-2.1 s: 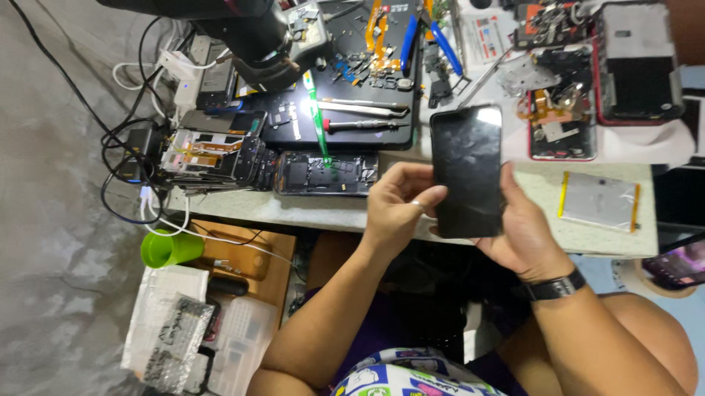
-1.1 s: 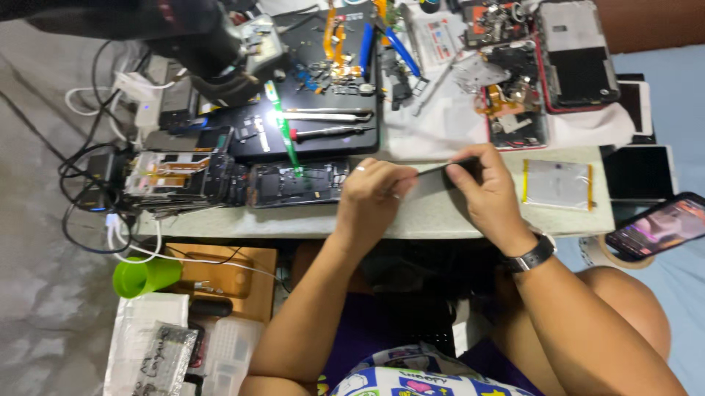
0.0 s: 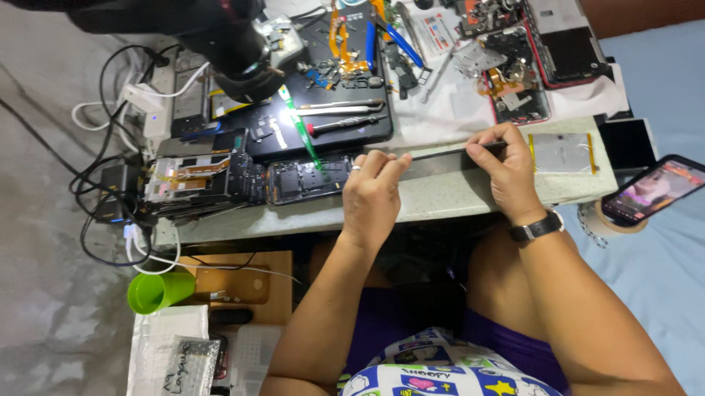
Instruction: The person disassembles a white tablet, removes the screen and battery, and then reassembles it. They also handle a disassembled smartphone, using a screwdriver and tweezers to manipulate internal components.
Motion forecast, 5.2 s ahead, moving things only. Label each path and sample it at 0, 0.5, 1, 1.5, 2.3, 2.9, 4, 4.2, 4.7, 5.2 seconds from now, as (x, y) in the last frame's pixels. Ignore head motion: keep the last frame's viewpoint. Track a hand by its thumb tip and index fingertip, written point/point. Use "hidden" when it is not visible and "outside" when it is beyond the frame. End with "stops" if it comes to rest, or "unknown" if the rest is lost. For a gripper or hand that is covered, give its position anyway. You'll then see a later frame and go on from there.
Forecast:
metal craft knife: (340, 103) (340, 103) (340, 103) (340, 103) (359, 98) (350, 144) (395, 191) (395, 190) stops
left hand: (390, 169)/(407, 156) (399, 176)/(414, 159) (351, 146)/(354, 136) (348, 115)/(354, 113) (350, 98)/(349, 99) (372, 148)/(346, 132) (421, 169)/(418, 163) stops
right hand: (470, 149)/(484, 144) (473, 155)/(484, 147) (473, 159)/(485, 150) (473, 153)/(480, 145) (471, 152)/(478, 145) (471, 140)/(482, 130) (457, 150)/(473, 132) (456, 150)/(474, 133) (458, 152)/(476, 135) (459, 152)/(478, 138)

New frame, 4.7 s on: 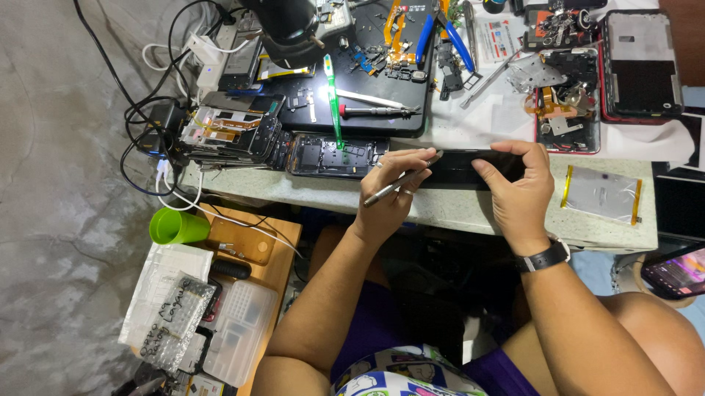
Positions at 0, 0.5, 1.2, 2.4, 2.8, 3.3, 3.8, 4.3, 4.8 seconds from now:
metal craft knife: (401, 180) (401, 179) (400, 180) (403, 182) (406, 178) (409, 164) (406, 134) (407, 128) (408, 124)
left hand: (429, 171)/(425, 162) (429, 171)/(425, 162) (430, 174)/(425, 165) (436, 176)/(431, 171) (437, 174)/(431, 168) (440, 168)/(432, 161) (441, 147)/(430, 139) (438, 143)/(428, 129) (437, 140)/(427, 127)
right hand: (475, 162)/(498, 149) (477, 163)/(500, 153) (482, 158)/(501, 155) (478, 162)/(501, 162) (478, 162)/(503, 162) (477, 162)/(502, 163) (476, 159)/(503, 160) (458, 184)/(467, 158) (450, 183)/(466, 161)

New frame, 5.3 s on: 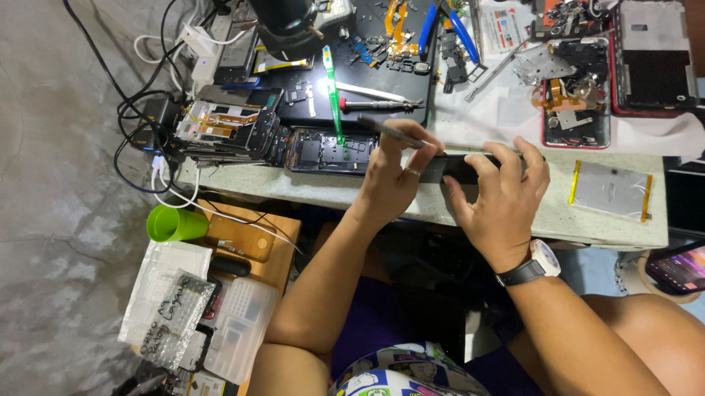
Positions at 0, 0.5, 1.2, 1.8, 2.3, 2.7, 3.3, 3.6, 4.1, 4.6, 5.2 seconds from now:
black smartphone with loose screen: (471, 167) (465, 169) (464, 171) (479, 165) stops
metal craft knife: (404, 135) (398, 141) (399, 138) (408, 121) (405, 115) (399, 123) (383, 123) (387, 116) (370, 155) (376, 136) (382, 150)
left hand: (433, 148)/(421, 134) (429, 152)/(418, 138) (428, 153)/(415, 135) (438, 137)/(425, 120) (434, 132)/(424, 119) (427, 136)/(417, 125) (412, 137)/(404, 126) (416, 132)/(407, 122) (403, 157)/(391, 147) (403, 144)/(396, 136) (419, 154)/(407, 144)
right hand: (450, 180)/(471, 160) (448, 181)/(468, 162) (447, 182)/(467, 163) (460, 174)/(486, 154) (451, 178)/(462, 155) (449, 179)/(464, 158) (451, 176)/(464, 161) (450, 177)/(466, 162) (451, 175)/(468, 159) (451, 173)/(467, 161) (467, 170)/(470, 159)

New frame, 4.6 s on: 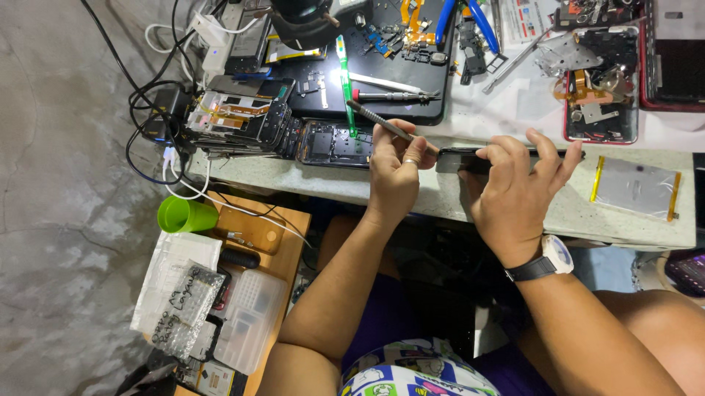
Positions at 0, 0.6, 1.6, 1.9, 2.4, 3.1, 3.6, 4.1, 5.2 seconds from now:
black smartphone with loose screen: (506, 160) (502, 158) (510, 167) (518, 165) (512, 169) (507, 187) (505, 188) (505, 187) (516, 179)
metal craft knife: (391, 128) (401, 142) (447, 147) (448, 144) (410, 131) (409, 140) (415, 177) (417, 167) (428, 64)
left hand: (420, 136)/(412, 128) (437, 147)/(425, 137) (465, 152)/(459, 139) (467, 150)/(460, 137) (438, 143)/(425, 129) (440, 157)/(429, 142) (440, 178)/(430, 167) (440, 174)/(430, 164) (412, 71)/(419, 68)
right hand: (469, 168)/(487, 155) (486, 165)/(491, 153) (501, 178)/(523, 157) (537, 175)/(546, 156) (533, 184)/(547, 171) (528, 213)/(537, 200) (526, 220)/(531, 206) (535, 221)/(531, 205) (550, 192)/(555, 181)

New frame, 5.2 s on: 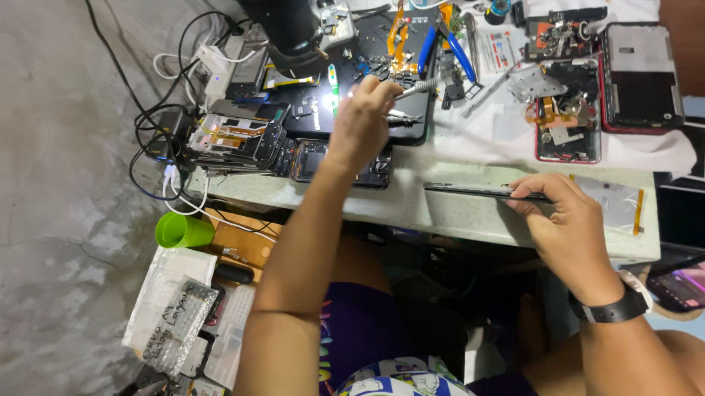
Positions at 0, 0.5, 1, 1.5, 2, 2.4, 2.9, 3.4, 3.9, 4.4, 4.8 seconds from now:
black smartphone with loose screen: (488, 191) (489, 191) (506, 182) (501, 167) (496, 169) (495, 171) (502, 170) (499, 175) (499, 179) (502, 184) (503, 186)
left hand: (394, 97)/(399, 94) (383, 97)/(394, 91) (458, 217)/(484, 140) (458, 217)/(455, 149) (461, 212)/(453, 149) (460, 223)/(455, 150) (451, 208)/(469, 166) (465, 225)/(466, 185) (442, 184)/(456, 175) stops
right hand: (519, 202)/(521, 192) (521, 205)/(521, 194) (534, 205)/(530, 206) (516, 188)/(566, 142) (520, 192)/(524, 164) (525, 189)/(525, 163) (565, 159)/(529, 152) (557, 158)/(534, 153) (554, 175)/(553, 169) (556, 197)/(557, 170) (553, 193)/(562, 169)

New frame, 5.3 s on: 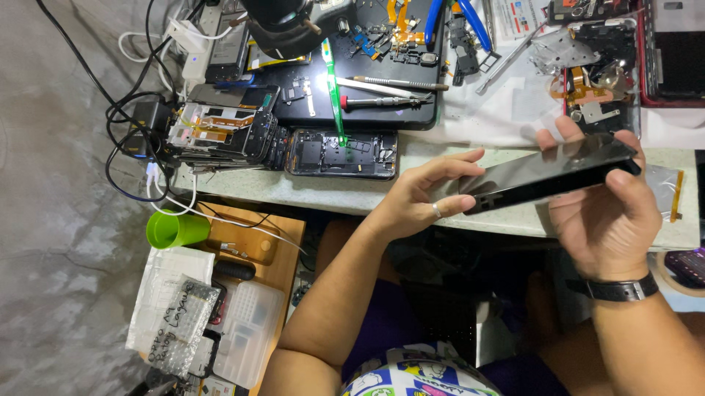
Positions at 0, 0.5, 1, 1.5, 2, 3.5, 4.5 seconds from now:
black smartphone with loose screen: (546, 174) (552, 165) (552, 175) (549, 173) (536, 160) (531, 151) (510, 167)
left hand: (471, 205)/(482, 171) (478, 223)/(474, 155) (466, 197)/(458, 142) (456, 180)/(454, 142) (434, 151)/(458, 156) (455, 179)/(440, 127) (441, 181)/(448, 175)
right hand: (611, 175)/(621, 139) (622, 170)/(596, 107) (602, 165)/(583, 124) (606, 149)/(573, 121) (595, 143)/(571, 119) (661, 135)/(602, 115) (560, 185)/(555, 181)

